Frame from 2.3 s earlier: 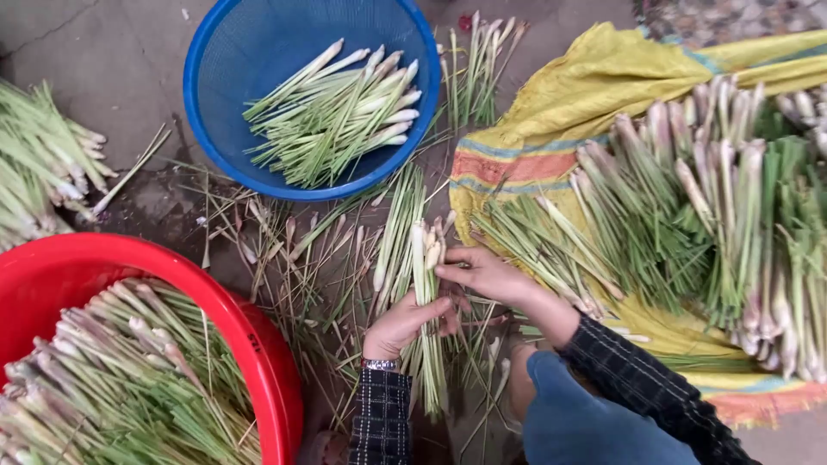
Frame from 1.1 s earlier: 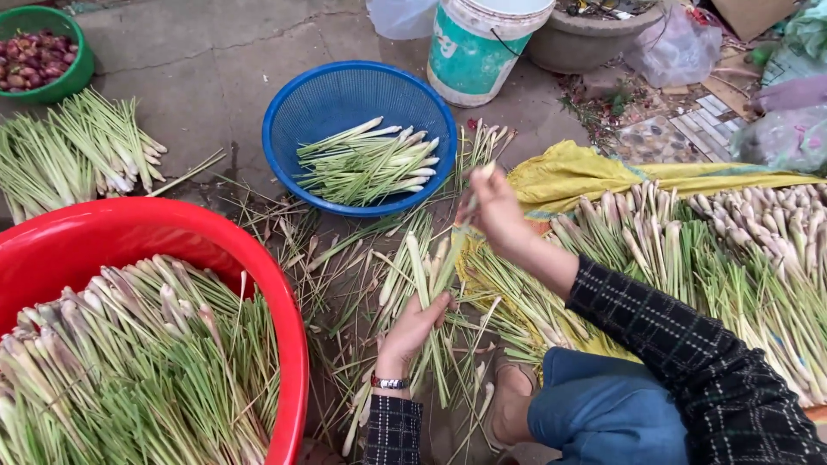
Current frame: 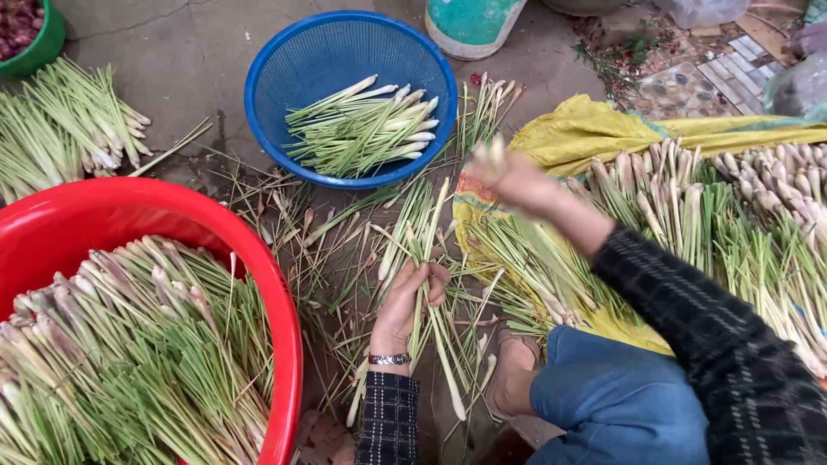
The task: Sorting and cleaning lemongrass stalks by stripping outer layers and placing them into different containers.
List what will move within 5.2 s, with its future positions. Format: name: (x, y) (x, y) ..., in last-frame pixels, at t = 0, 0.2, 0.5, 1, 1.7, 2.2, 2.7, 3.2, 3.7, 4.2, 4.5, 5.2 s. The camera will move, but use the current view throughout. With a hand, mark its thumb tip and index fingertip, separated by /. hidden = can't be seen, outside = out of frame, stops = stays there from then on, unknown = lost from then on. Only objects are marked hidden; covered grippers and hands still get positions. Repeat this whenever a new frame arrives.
bunch of lemongrass stalks: (517, 207) (481, 221) (474, 212) (473, 258) (521, 192) (468, 230) (494, 203) (478, 219) (436, 239) (455, 192) (502, 140) (505, 204)
peeled lemongrass stalk: hidden hidden hidden (417, 323) (397, 290) (429, 233) (444, 199) (377, 123) stops
left hand: (423, 262)/(440, 252) (432, 265)/(450, 257) (439, 271)/(446, 265) (357, 239)/(365, 230) (352, 239)/(369, 225) (404, 254)/(416, 224) (419, 253)/(422, 225) (141, 416)/(152, 339) (388, 285)/(374, 277) (325, 250)/(316, 238) (316, 284)/(309, 276) (413, 204)/(410, 191)
right hand: (471, 161)/(483, 170) (438, 186)/(443, 191) (449, 181)/(450, 175) (441, 295)/(415, 289) (510, 123)/(512, 136) (470, 173)/(467, 178) (464, 207)/(445, 176) (449, 204)/(445, 206) (424, 241)/(426, 242) (439, 191)/(442, 182) (492, 131)/(489, 126) (473, 182)/(473, 178)

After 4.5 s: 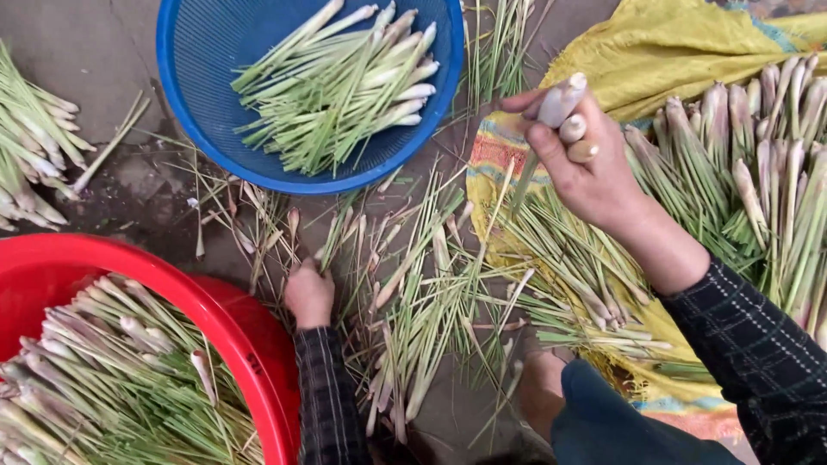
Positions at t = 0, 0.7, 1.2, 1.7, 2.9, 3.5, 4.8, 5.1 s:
bunch of lemongrass stalks: (549, 142) (551, 208) (486, 240) (503, 275) hidden hidden hidden hidden
bunch of thick lemongrass stalks: hidden hidden hidden hidden (401, 260) (425, 360) (406, 379) (426, 380)
left hand: (324, 274)/(316, 265) (418, 204)/(413, 181) (460, 235)/(452, 195) (361, 241)/(340, 213) (390, 303)/(382, 295) (411, 353)/(401, 308) (359, 358)/(358, 349) (370, 378)/(360, 360)
right hand: (530, 130)/(527, 109) (502, 178)/(503, 164) (469, 226)/(469, 204) (486, 261)/(477, 253) (428, 285)/(427, 280) (409, 323)/(406, 298) (425, 388)/(421, 368) (436, 393)/(424, 378)

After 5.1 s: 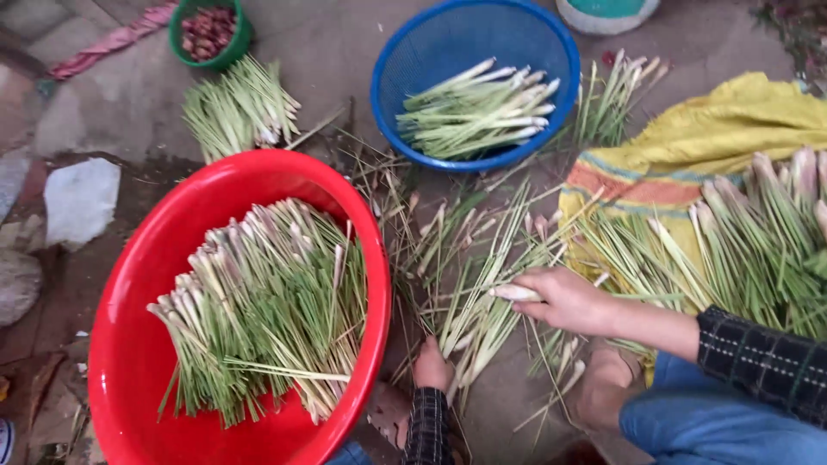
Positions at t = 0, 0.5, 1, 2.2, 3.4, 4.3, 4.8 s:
bunch of thick lemongrass stalks: (513, 297) (497, 310) (524, 315) (506, 278) (510, 272) (502, 275) (518, 264)
left hand: (439, 360)/(434, 342) (484, 336)/(482, 309) (464, 283)/(459, 263) (453, 327)/(445, 317) (479, 283)/(465, 241) (468, 316)/(457, 297) (451, 304)/(446, 295)
right hand: (520, 307)/(512, 297) (501, 334)/(510, 324) (495, 313)/(508, 311) (508, 298)/(500, 274) (496, 299)/(497, 278) (509, 292)/(504, 275) (517, 276)/(521, 259)

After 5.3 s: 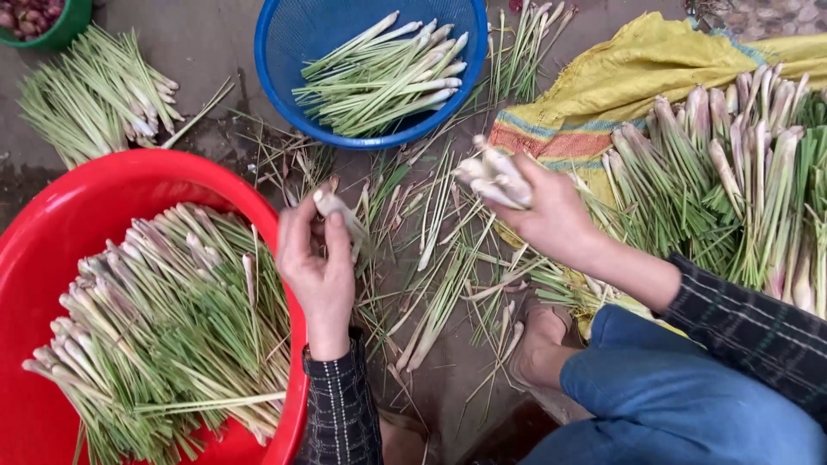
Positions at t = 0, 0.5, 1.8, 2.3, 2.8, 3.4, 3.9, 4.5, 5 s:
bunch of thick lemongrass stalks: (504, 183) (543, 177) (490, 209) (504, 195) (500, 198) (523, 200) (520, 201) (478, 205) (450, 223)
pale slender lemongrass stalk: (434, 220) (434, 220) (434, 220) (437, 200) (458, 184) (412, 157) (401, 13) stops
left hand: (340, 211)/(328, 186) (520, 274)/(519, 211) (406, 132)/(409, 111) (428, 261)/(417, 250) (450, 247)/(432, 238) (457, 224)/(449, 224) (363, 252)/(341, 246) (365, 221)/(356, 216) (405, 331)/(389, 328)
right hand: (490, 203)/(495, 180) (521, 176)/(507, 160) (475, 234)/(481, 218) (487, 211)/(496, 204) (485, 214)/(498, 208) (503, 212)/(515, 211) (503, 217)/(518, 213) (471, 228)/(475, 210) (456, 240)/(451, 222)

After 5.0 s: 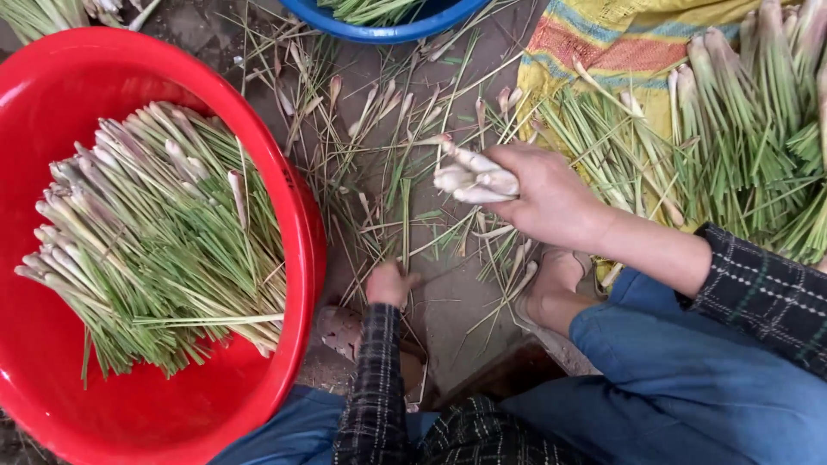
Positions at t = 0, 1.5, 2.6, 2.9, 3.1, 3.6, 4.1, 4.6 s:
bunch of thick lemongrass stalks: (481, 178) (34, 298) hidden hidden hidden hidden hidden hidden
bunch of thin lemongrass stalks: hidden hidden hidden hidden hidden (563, 124) (563, 220) (707, 153)
left hand: (417, 280)/(400, 276) (100, 288)/(1, 285) (424, 276)/(416, 265) (470, 207)/(466, 191) (480, 198)/(471, 179) (490, 199)/(492, 182) (432, 255)/(432, 253) (519, 214)/(515, 209)
right hand: (486, 199)/(482, 176) (390, 266)/(319, 315) (459, 255)/(445, 238) (488, 237)/(476, 205) (501, 250)/(492, 249) (500, 146)/(480, 118) (562, 221)/(539, 194) (694, 146)/(667, 156)

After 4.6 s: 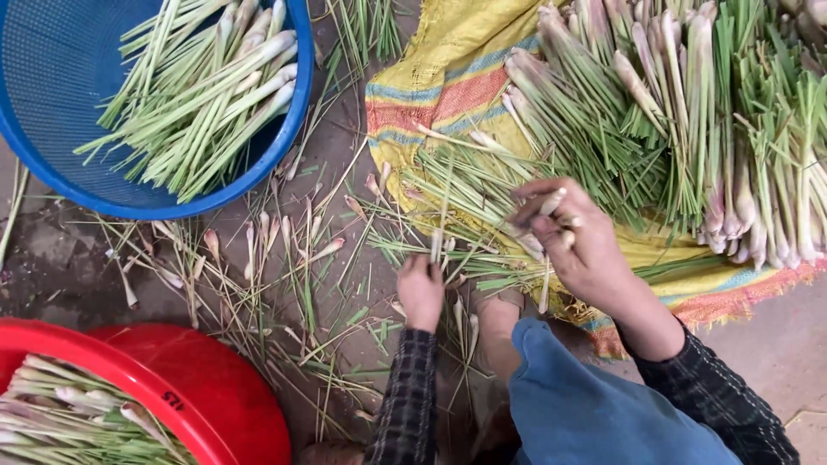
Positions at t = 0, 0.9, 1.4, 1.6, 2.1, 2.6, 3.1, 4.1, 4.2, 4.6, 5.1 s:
bunch of thin lemongrass stalks: (549, 217) (479, 215) (437, 220) (479, 177) (501, 157) (416, 214) (429, 223) (391, 36) (375, 34) outside outside
left hand: (436, 268)/(430, 264) (423, 255)/(416, 248) (400, 194)/(401, 186) (437, 210)/(427, 179) (368, 264)/(376, 270) (407, 256)/(424, 239) (419, 234)/(410, 217) (427, 253)/(434, 231) (449, 251)/(462, 217) (507, 295)/(505, 254) (429, 285)/(435, 270)
right hand: (531, 220)/(517, 225) (461, 232)/(457, 225) (402, 124)/(411, 154) (442, 102)/(450, 127) (480, 132)/(484, 138) (404, 176)/(406, 181) (407, 198)/(405, 186) (417, 30)/(418, 37) (433, 35)/(435, 33) (558, 244)/(558, 239) (543, 290)/(521, 273)

